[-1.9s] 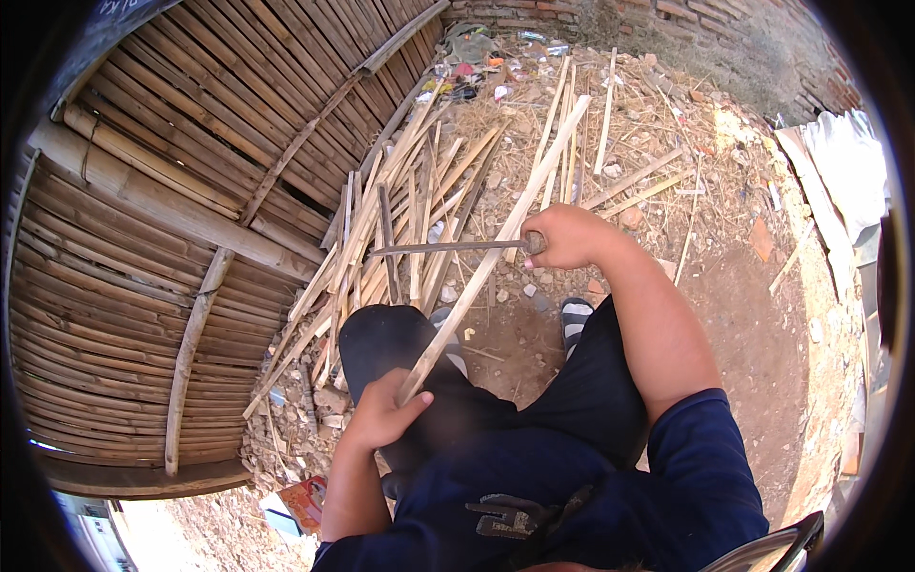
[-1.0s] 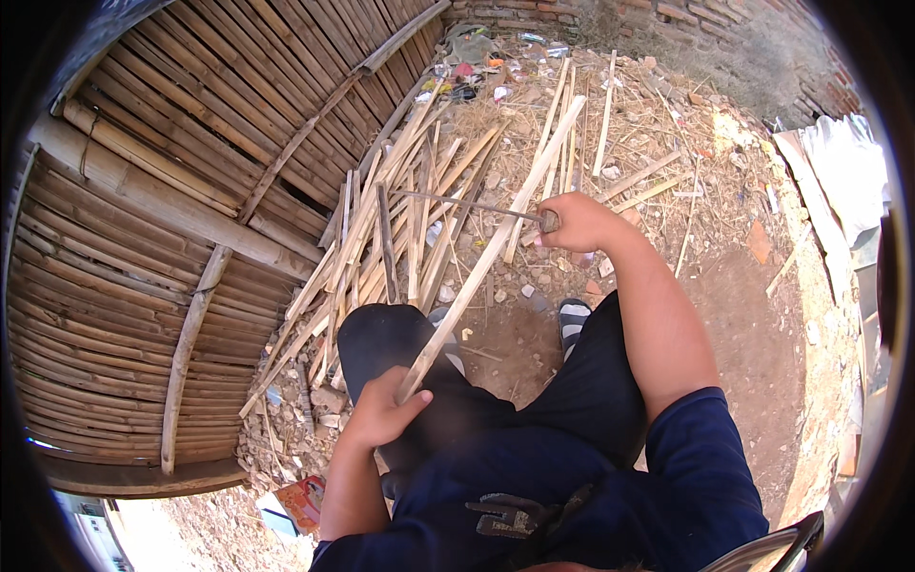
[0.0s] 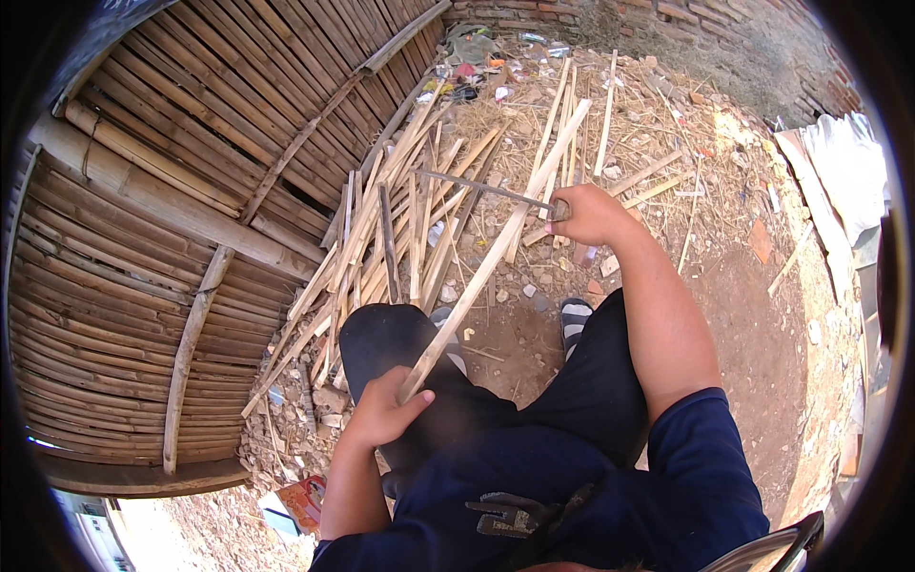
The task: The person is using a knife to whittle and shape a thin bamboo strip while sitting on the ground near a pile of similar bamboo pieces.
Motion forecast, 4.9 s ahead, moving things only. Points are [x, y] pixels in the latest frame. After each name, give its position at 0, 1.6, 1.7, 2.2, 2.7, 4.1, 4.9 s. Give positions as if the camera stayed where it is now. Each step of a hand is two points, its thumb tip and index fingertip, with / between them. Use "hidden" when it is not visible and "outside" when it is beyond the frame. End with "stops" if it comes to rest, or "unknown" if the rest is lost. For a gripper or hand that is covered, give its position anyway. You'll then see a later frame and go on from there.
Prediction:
long knife with wooden handle: [496, 190] [468, 237] [495, 201] [473, 229] [509, 177] [469, 224] [463, 246]
right hand: [550, 232]/[556, 209] [539, 258]/[536, 230] [550, 242]/[549, 214] [540, 255]/[541, 228] [556, 224]/[563, 199] [537, 256]/[537, 230] [538, 262]/[533, 232]

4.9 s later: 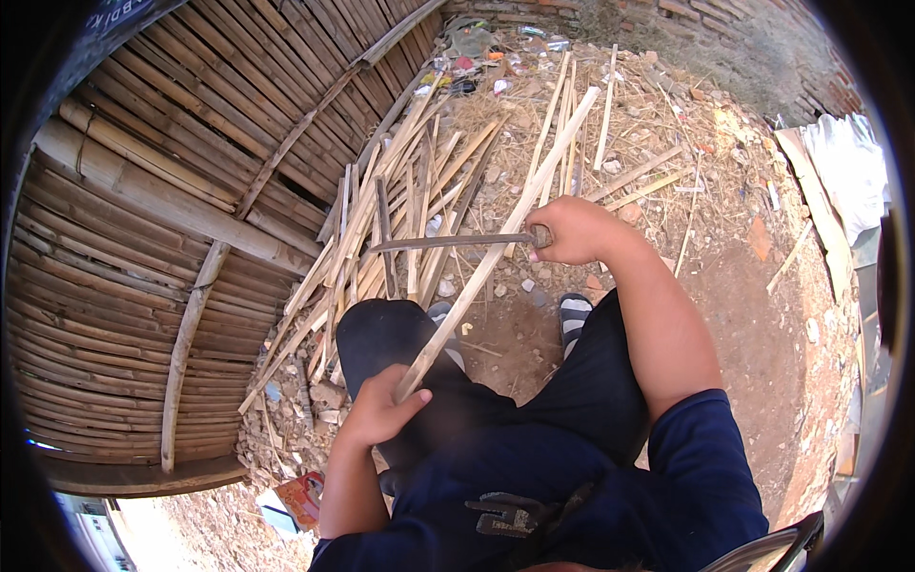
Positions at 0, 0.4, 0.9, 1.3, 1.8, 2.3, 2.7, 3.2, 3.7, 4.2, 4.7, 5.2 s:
long knife with wooden handle: [463, 240] [473, 215] [487, 195] [485, 190] [458, 223] [444, 269] [447, 245] [482, 176] [450, 236] [455, 234] [436, 292] [476, 212]
long pale bamboo strip: [506, 235] [507, 234] [504, 230] [490, 226] [487, 221] [489, 221] [487, 219] [492, 223] [492, 226] [486, 216] [483, 220] [492, 215]
right hand: [539, 257]/[534, 226] [543, 250]/[539, 222] [551, 241]/[555, 216] [547, 236]/[551, 210] [530, 247]/[533, 222] [520, 273]/[516, 245] [523, 260]/[523, 235] [539, 222]/[544, 198] [523, 254]/[525, 232] [532, 254]/[531, 226] [516, 290]/[515, 262] [540, 251]/[546, 226]

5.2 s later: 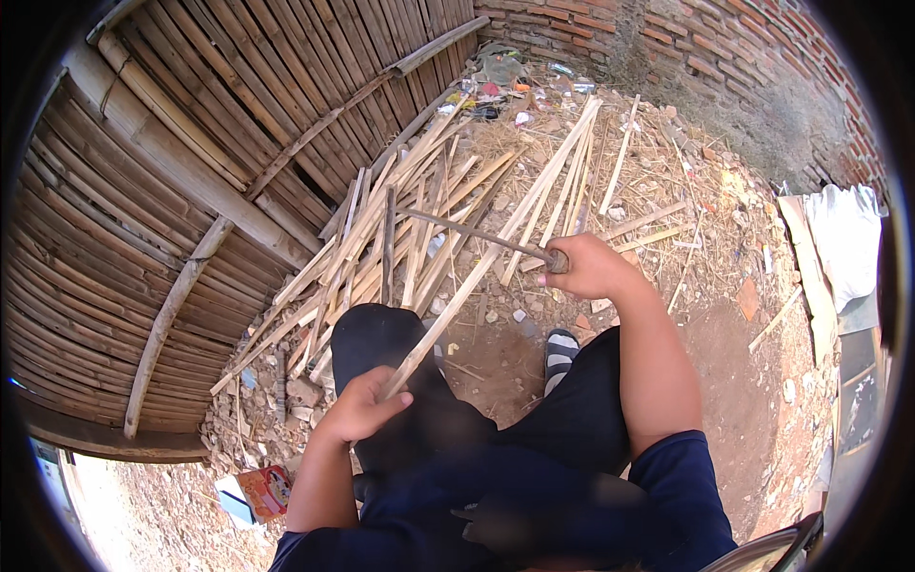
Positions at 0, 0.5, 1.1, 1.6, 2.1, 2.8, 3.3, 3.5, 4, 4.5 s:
long knife with wooden handle: [486, 237] [525, 199] [493, 226] [447, 304] [474, 248] [453, 283] [454, 278] [488, 227] [452, 281] [453, 279]
long pale bamboo strip: [500, 243] [505, 246] [497, 246] [507, 247] [502, 211] [500, 223] [500, 224] [498, 222] [500, 225] [487, 210]
left hand: [408, 400]/[405, 394] [414, 400]/[407, 391] [416, 398]/[410, 394] [416, 398]/[411, 390] [413, 372]/[410, 361] [410, 374]/[404, 363] stops
right hand: [541, 283]/[550, 261] [558, 256]/[572, 238] [550, 278]/[561, 255] [520, 319]/[527, 292] [536, 284]/[547, 265] [526, 302]/[532, 277] [526, 302]/[531, 278] [545, 271]/[553, 250] [527, 298]/[533, 275] [525, 298]/[531, 276]

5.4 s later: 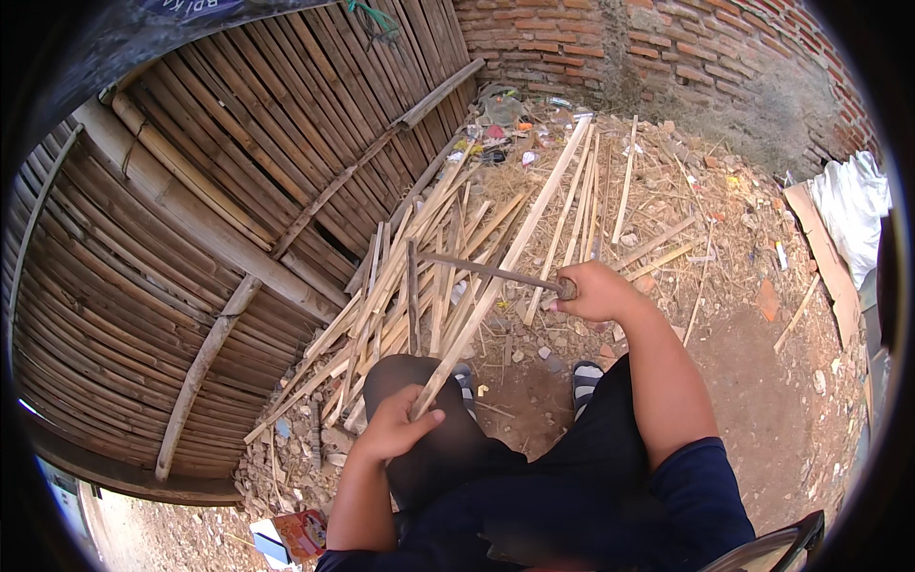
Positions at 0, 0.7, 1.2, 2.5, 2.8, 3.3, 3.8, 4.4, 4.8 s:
long knife with wooden handle: [497, 273] [514, 249] [468, 332] [473, 322] [529, 252] [468, 331] [508, 268] [544, 241] [468, 325]
right hand: [555, 309]/[562, 288] [561, 297]/[571, 278] [538, 339]/[540, 313] [542, 342]/[543, 316] [566, 299]/[573, 274] [537, 344]/[540, 318] [556, 315]/[561, 288] [571, 291]/[583, 266] [538, 341]/[540, 314]

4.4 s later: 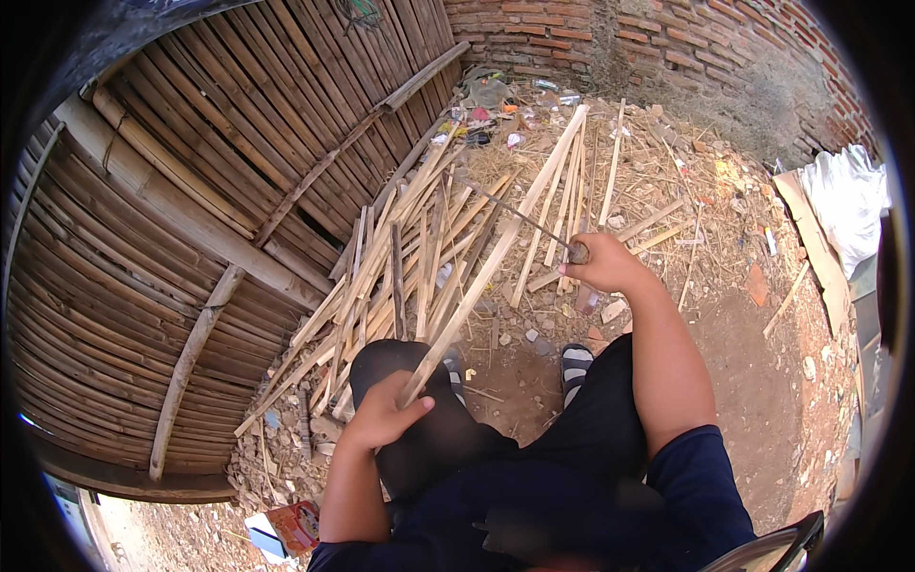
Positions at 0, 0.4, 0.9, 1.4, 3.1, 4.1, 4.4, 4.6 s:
long knife with wooden handle: [532, 223] [454, 309] [493, 248] [528, 224] [501, 240] [465, 285] [479, 268] [484, 262]
right hand: [560, 274]/[571, 249] [526, 324]/[528, 297] [545, 297]/[548, 270] [558, 275]/[567, 249] [549, 290]/[554, 267] [530, 314]/[532, 286] [541, 305]/[542, 280] [542, 303]/[545, 279]

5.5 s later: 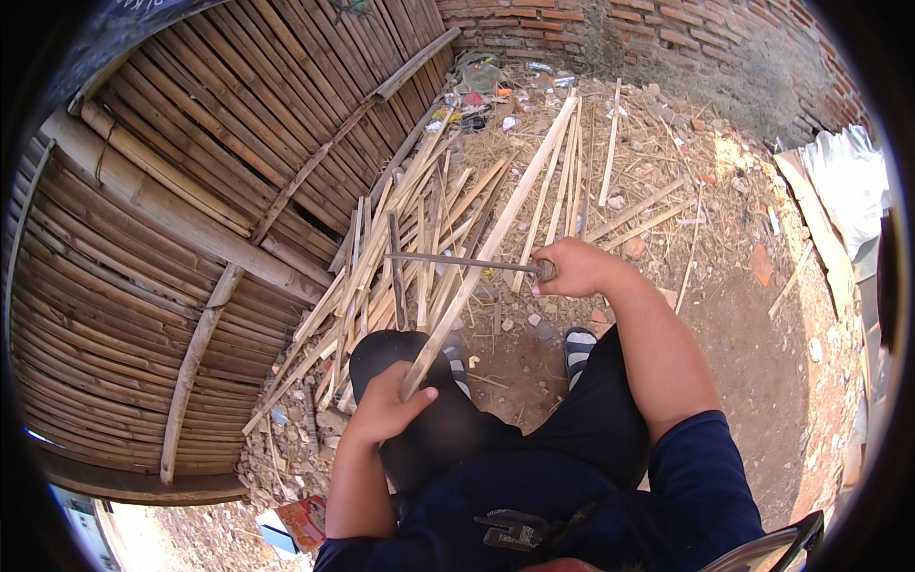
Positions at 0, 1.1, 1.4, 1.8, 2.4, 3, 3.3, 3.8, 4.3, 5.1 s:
long knife with wooden handle: [472, 263] [464, 274] [505, 215] [460, 281] [453, 292] [474, 251] [477, 256] [452, 299] [487, 225] [471, 260]
right hand: [537, 295]/[536, 266] [534, 292]/[536, 265] [554, 263]/[561, 237] [532, 298]/[533, 271] [527, 307]/[524, 280] [537, 289]/[541, 265] [541, 282]/[544, 256] [527, 309]/[526, 281] [547, 273]/[552, 247] [537, 289]/[540, 264]

